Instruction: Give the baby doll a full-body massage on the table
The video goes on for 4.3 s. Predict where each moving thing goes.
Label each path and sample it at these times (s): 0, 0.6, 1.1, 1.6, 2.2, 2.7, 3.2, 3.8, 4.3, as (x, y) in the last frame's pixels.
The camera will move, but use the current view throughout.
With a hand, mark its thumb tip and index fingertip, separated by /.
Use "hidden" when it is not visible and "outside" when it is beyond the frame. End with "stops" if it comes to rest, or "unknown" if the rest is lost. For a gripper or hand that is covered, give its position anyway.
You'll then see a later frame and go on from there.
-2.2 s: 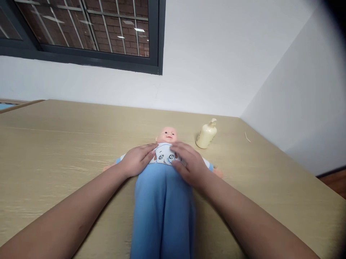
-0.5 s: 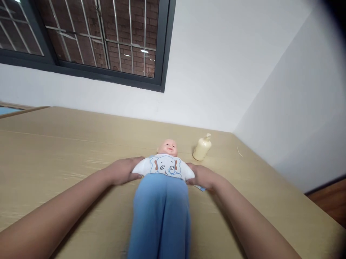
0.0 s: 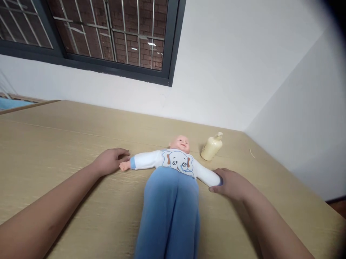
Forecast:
baby doll in white top and blue pants: (174, 179) (174, 179) (171, 176) (170, 172) (170, 170) stops
left hand: (131, 159)/(131, 156) (130, 174)/(131, 171) (128, 164)/(124, 163) (132, 156)/(126, 160) (130, 157)/(129, 156) (129, 158)/(129, 156) (132, 156)/(126, 159) (130, 157)/(128, 158) (126, 158)/(129, 155)
right hand: (212, 188)/(213, 178) (213, 181)/(217, 181) (219, 170)/(219, 171) (217, 165)/(215, 167) (217, 169)/(217, 168) (218, 168)/(214, 166) (216, 166)/(213, 167) (214, 171)/(216, 171) (218, 168)/(212, 165)

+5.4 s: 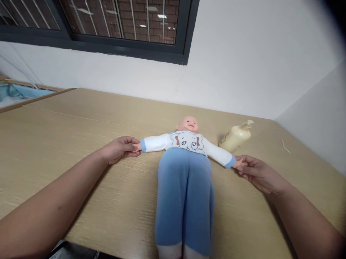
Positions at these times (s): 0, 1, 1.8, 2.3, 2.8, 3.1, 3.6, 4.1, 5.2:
right hand: (238, 166)/(235, 162) (234, 162)/(237, 162) (237, 165)/(237, 161) (240, 158)/(234, 159) (237, 163)/(237, 161) (240, 158)/(235, 157) (236, 164)/(238, 161) (240, 155)/(236, 159) (239, 155)/(238, 158)

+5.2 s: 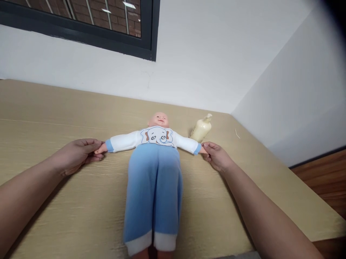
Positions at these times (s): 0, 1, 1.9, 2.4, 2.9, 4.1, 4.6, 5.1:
baby doll in white top and blue pants: (156, 155) (155, 156) (156, 155) (156, 156) (156, 156) (155, 156) (156, 157) (156, 163)
left hand: (106, 145)/(106, 149) (108, 148)/(105, 150) (107, 151)/(108, 150) (107, 150)/(105, 152) (106, 152)/(107, 147) (104, 146)/(106, 145) (114, 156)/(112, 151) (110, 142)/(110, 136)
right hand: (204, 145)/(203, 148) (203, 147)/(204, 149) (202, 154)/(202, 150) (203, 145)/(203, 151) (204, 153)/(202, 149) (204, 151)/(202, 149) (199, 156)/(200, 150) (204, 147)/(200, 143)

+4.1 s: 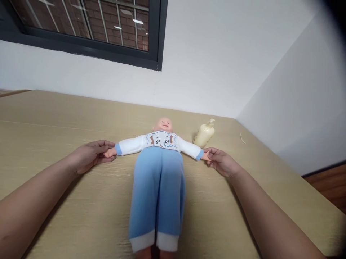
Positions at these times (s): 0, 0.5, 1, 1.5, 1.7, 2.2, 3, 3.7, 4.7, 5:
baby doll in white top and blue pants: (160, 159) (160, 160) (161, 165) (162, 173) (162, 173) (162, 173) (157, 167) (157, 176) (157, 170) (158, 167)
left hand: (114, 148)/(116, 147) (122, 158)/(121, 153) (120, 144)/(120, 139) (140, 155)/(140, 144) (144, 161)/(150, 148) (143, 162)/(154, 148) (122, 151)/(125, 143) (136, 158)/(141, 146) (126, 150)/(127, 146) (124, 152)/(126, 145)
right hand: (207, 155)/(205, 153) (202, 160)/(203, 154) (207, 151)/(203, 147) (190, 154)/(191, 149) (182, 166)/(182, 151) (181, 168)/(177, 153) (199, 155)/(197, 147) (186, 162)/(187, 147) (194, 153)/(197, 141) (195, 156)/(189, 153)

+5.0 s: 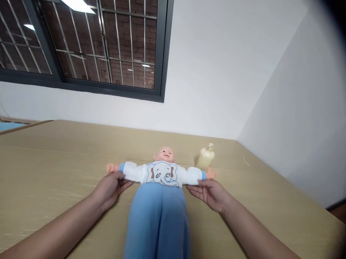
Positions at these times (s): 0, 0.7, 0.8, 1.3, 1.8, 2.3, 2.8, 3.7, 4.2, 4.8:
baby doll in white top and blue pants: (160, 194) (163, 205) (162, 205) (162, 205) (163, 197) (162, 197) (162, 208) (161, 204) (161, 197) (163, 207)
left hand: (128, 178)/(130, 170) (143, 186)/(150, 173) (143, 188)/(152, 174) (143, 189)/(153, 174) unknown
right hand: (197, 181)/(191, 178) (188, 193)/(184, 174) (188, 195)/(181, 176) (189, 195)/(180, 176) (197, 181)/(192, 173) (194, 177)/(193, 169) (187, 194)/(180, 174) (197, 180)/(195, 170) (197, 178)/(195, 172) (188, 195)/(182, 174)

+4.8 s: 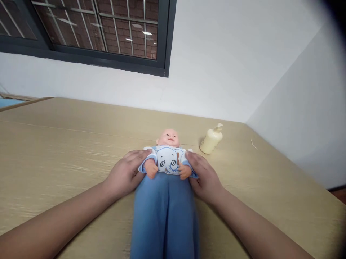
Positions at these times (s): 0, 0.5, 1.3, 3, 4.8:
baby doll in white top and blue pants: (166, 183) (167, 184) (167, 175) (168, 181) (168, 177)
left hand: (145, 168)/(153, 154) (144, 168)/(156, 155) (136, 151)/(139, 148) (141, 150)/(138, 155) (145, 154)/(145, 152)
right hand: (191, 173)/(186, 153) (192, 173)/(182, 156) (203, 160)/(198, 153) (201, 155)/(198, 151) (200, 159)/(198, 151)

